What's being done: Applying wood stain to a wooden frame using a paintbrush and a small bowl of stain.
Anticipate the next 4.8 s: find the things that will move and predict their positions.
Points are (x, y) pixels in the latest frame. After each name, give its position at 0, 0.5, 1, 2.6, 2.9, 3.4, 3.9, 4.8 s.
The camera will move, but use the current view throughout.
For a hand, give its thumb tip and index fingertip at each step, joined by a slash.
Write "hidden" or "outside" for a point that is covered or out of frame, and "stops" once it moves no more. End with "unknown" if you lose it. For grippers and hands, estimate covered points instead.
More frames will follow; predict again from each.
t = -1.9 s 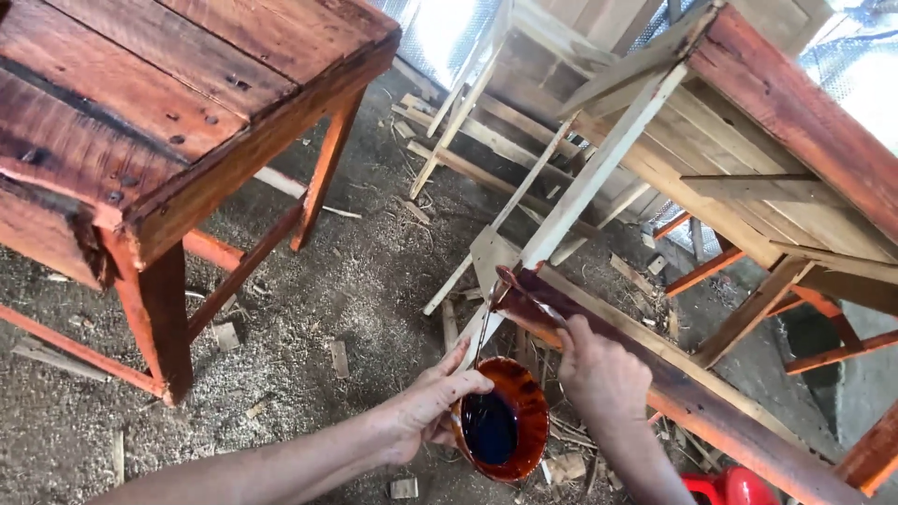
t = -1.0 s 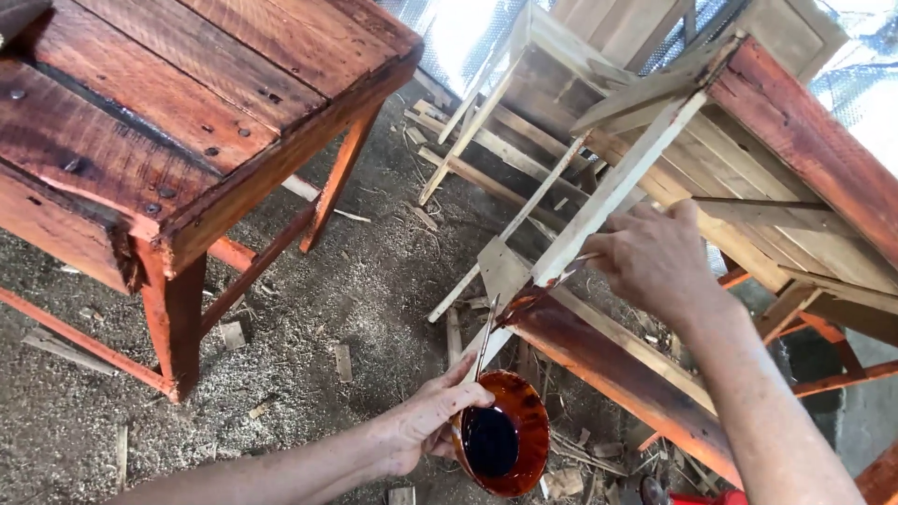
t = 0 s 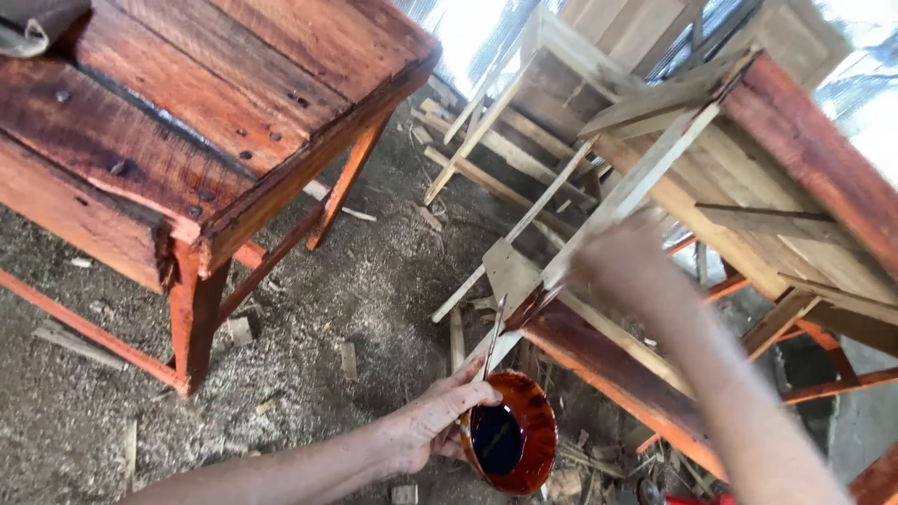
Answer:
small bowl of stain: (508, 433) (503, 441) (488, 424) (487, 437) (489, 448) (484, 443) (486, 439) (501, 445)
paintbrush: (553, 292) (583, 282) (551, 403) (574, 398) (680, 481) (610, 440) (560, 397) (606, 419)
metal spoon: (494, 341) (490, 348) (462, 332) (463, 348) (468, 355) (462, 351) (463, 348) (481, 359)
left hand: (499, 401)/(476, 359) (494, 407)/(470, 365) (475, 394)/(464, 358) (486, 407)/(470, 378) (489, 412)/(472, 378) (488, 411)/(471, 374) (488, 411)/(472, 375) (504, 422)/(467, 362)
right hand: (578, 276)/(578, 276) (605, 284)/(600, 274) (557, 426)/(554, 424) (560, 439)/(569, 424) (635, 489)/(629, 492) (588, 460)/(568, 470) (554, 431)/(542, 438) (585, 466)/(571, 464)

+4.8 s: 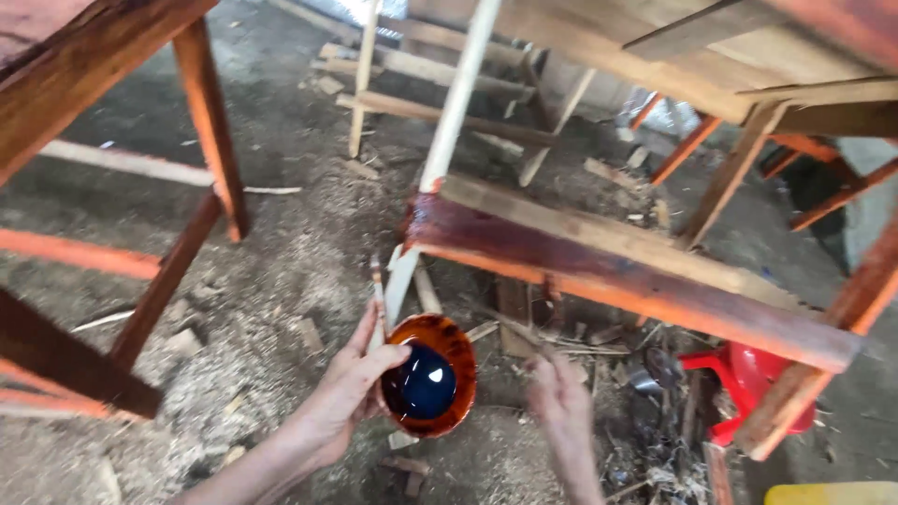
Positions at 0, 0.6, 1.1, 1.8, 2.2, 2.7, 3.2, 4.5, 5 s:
small bowl of stain: (425, 376) (422, 388) (419, 384) (418, 384) (415, 383) (409, 382) (409, 380) (413, 386) (416, 394)
paintbrush: (551, 311) (481, 406) (489, 400) (499, 427) (598, 334) (692, 355) (510, 314) (655, 326) (647, 329)
metal spoon: (379, 297) (393, 325) (388, 303) (383, 310) (374, 307) (366, 308) (364, 302) (367, 313) (378, 317)
left hand: (410, 354)/(376, 305) (408, 368)/(368, 305) (402, 363)/(365, 312) (408, 359)/(370, 314) (401, 357)/(359, 324) (396, 354)/(377, 321) (397, 350)/(372, 323) (397, 357)/(386, 322) (400, 367)/(389, 332)
right hand: (539, 365)/(529, 367) (508, 435)/(515, 442) (517, 443)/(506, 466) (538, 462)/(527, 458) (580, 384)/(571, 383) (644, 375)/(628, 371) (529, 360)/(522, 349) (620, 367)/(609, 349) (602, 354)/(588, 365)

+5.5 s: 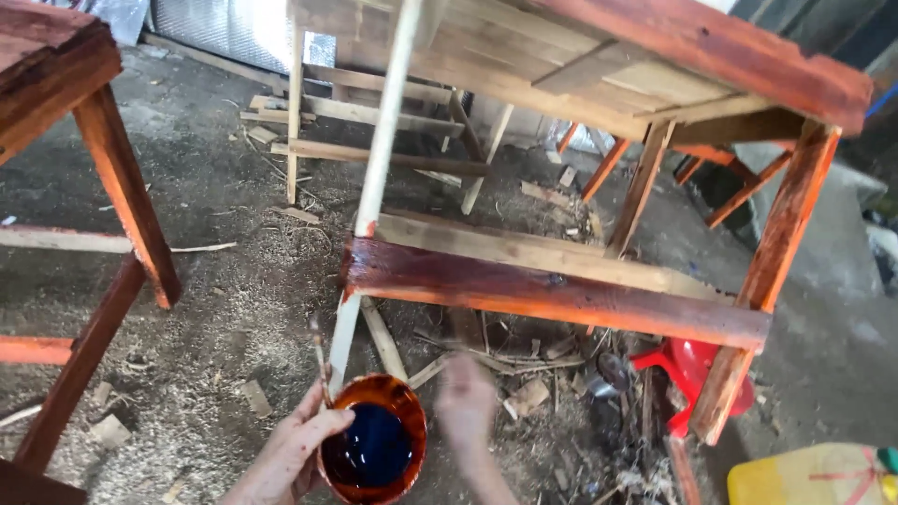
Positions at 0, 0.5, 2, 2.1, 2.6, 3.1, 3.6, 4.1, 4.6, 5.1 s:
small bowl of stain: (372, 440) (362, 431) (367, 426) (368, 425) (368, 429) (338, 434) (329, 433) (339, 433) (326, 436) (270, 454)
paintbrush: (463, 334) (539, 345) (653, 350) (578, 345) (461, 303) (461, 285) (425, 311) (435, 319) (436, 271) (411, 313)
metal spoon: (321, 365) (304, 358) (308, 358) (307, 356) (307, 352) (271, 355) (261, 355) (275, 354) (260, 360) (189, 387)
left hand: (350, 411)/(328, 383) (346, 405)/(331, 368) (343, 410)/(331, 372) (343, 406)/(332, 370) (347, 400)/(338, 370) (306, 410)/(284, 386) (290, 413)/(273, 387) (300, 408)/(284, 386) (287, 418)/(274, 391) (220, 434)/(225, 406)
right hand: (460, 364)/(449, 374) (525, 369)/(510, 376) (606, 362)/(594, 370) (558, 365)/(542, 369) (468, 342)/(455, 363) (453, 338)/(438, 358) (415, 359)/(417, 358) (428, 368)/(426, 363) (444, 320)/(446, 327) (427, 350)/(432, 344)

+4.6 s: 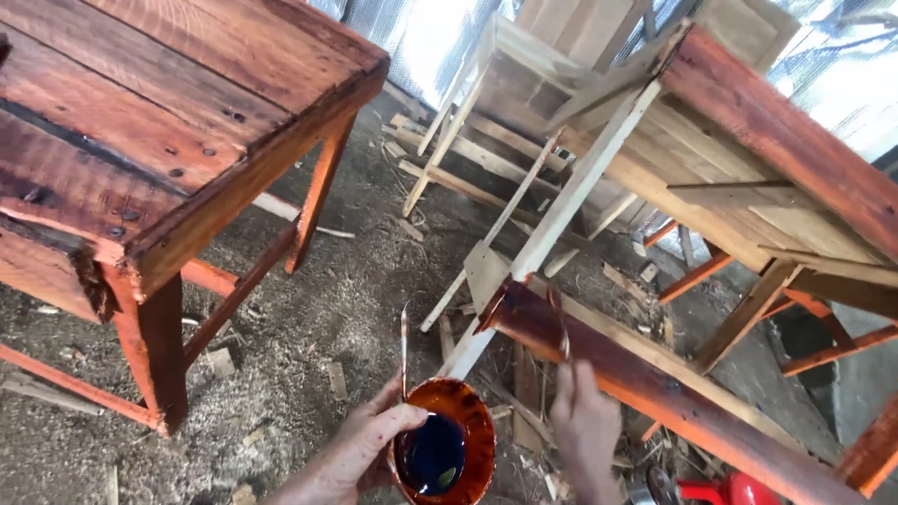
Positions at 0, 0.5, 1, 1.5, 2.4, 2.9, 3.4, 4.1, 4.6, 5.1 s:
small bowl of stain: (442, 443) (398, 440) (380, 431) (390, 436) (403, 434) (399, 437) (396, 430) (366, 415) stops
paintbrush: (561, 330) (519, 357) (482, 398) (493, 387) (501, 347) (510, 350) (471, 426) (474, 378) (440, 472) (458, 442)
metal spoon: (404, 353) (352, 356) (327, 348) (340, 352) (349, 352) (346, 356) (342, 349) (294, 336) (292, 338) (302, 339)
left hand: (426, 415)/(397, 383) (377, 408)/(363, 382) (359, 400)/(341, 368) (372, 400)/(355, 370) (384, 406)/(366, 374) (380, 407)/(363, 373) (375, 404)/(362, 373) (342, 389)/(337, 360) (339, 388)/(344, 380) (346, 390)/(343, 362)
right hand: (556, 376)/(554, 384) (526, 397)/(529, 393) (505, 405)/(499, 410) (508, 407)/(500, 410) (527, 375)/(527, 367) (526, 377)/(525, 385) (494, 426)/(490, 430) (494, 407)/(496, 404) (474, 465)/(473, 463) (486, 447)/(478, 445)

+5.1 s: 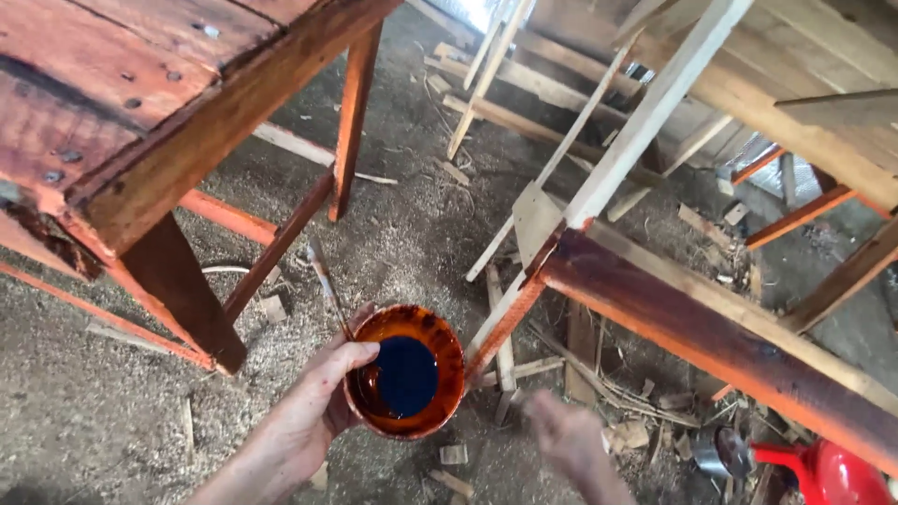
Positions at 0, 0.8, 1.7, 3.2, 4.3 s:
small bowl of stain: (404, 372) (408, 369) (406, 377) (400, 379) (434, 358)
paintbrush: (502, 396) (507, 398) (488, 404) (543, 311) (560, 310)
metal spoon: (330, 290) (326, 291) (322, 299) (319, 298) (373, 282)
left hand: (375, 345)/(376, 313) (377, 346)/(376, 351) (375, 355)/(378, 357) (368, 357)/(373, 355) (407, 335)/(406, 305)
right hand: (533, 404)/(524, 400) (531, 408)/(520, 403) (508, 402)/(509, 409) (556, 347)/(553, 370) (596, 342)/(602, 358)

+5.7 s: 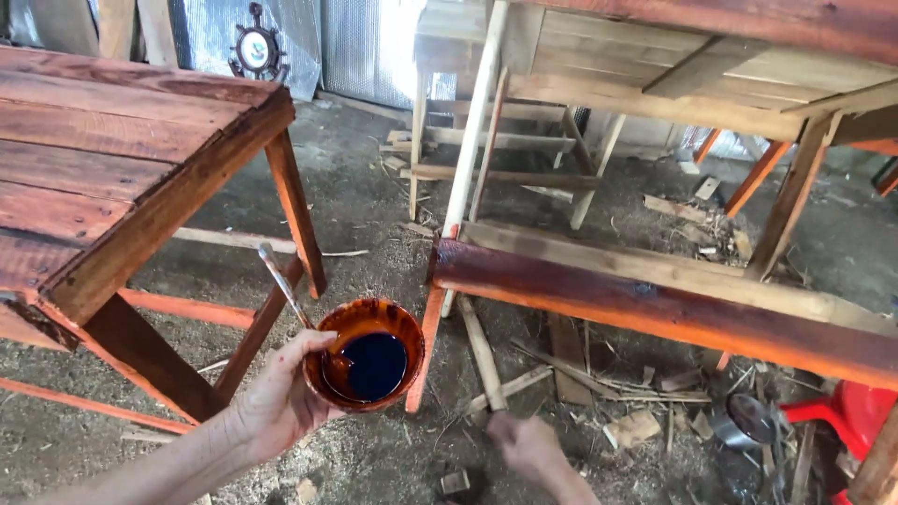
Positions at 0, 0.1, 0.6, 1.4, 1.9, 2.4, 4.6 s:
small bowl of stain: (365, 355) (373, 360) (414, 389) (579, 488) (590, 490) (585, 493) (575, 496)
paintbrush: (474, 418) (503, 380) (415, 461) (645, 426) (599, 441) (589, 450) outside
metal spoon: (288, 292) (295, 295) (342, 315) (537, 437) (559, 462) (543, 467) (536, 471)
left hand: (336, 338)/(354, 330) (343, 341)/(355, 339) (388, 361)/(405, 364) (563, 474)/(562, 471) (577, 480)/(574, 479) (578, 493)/(563, 478) (554, 504)/(551, 474)
right hand: (489, 423)/(486, 422) (506, 389)/(497, 403) (419, 464)/(416, 488) (673, 459)/(668, 484) (627, 482)/(627, 504) (617, 489)/outside unknown

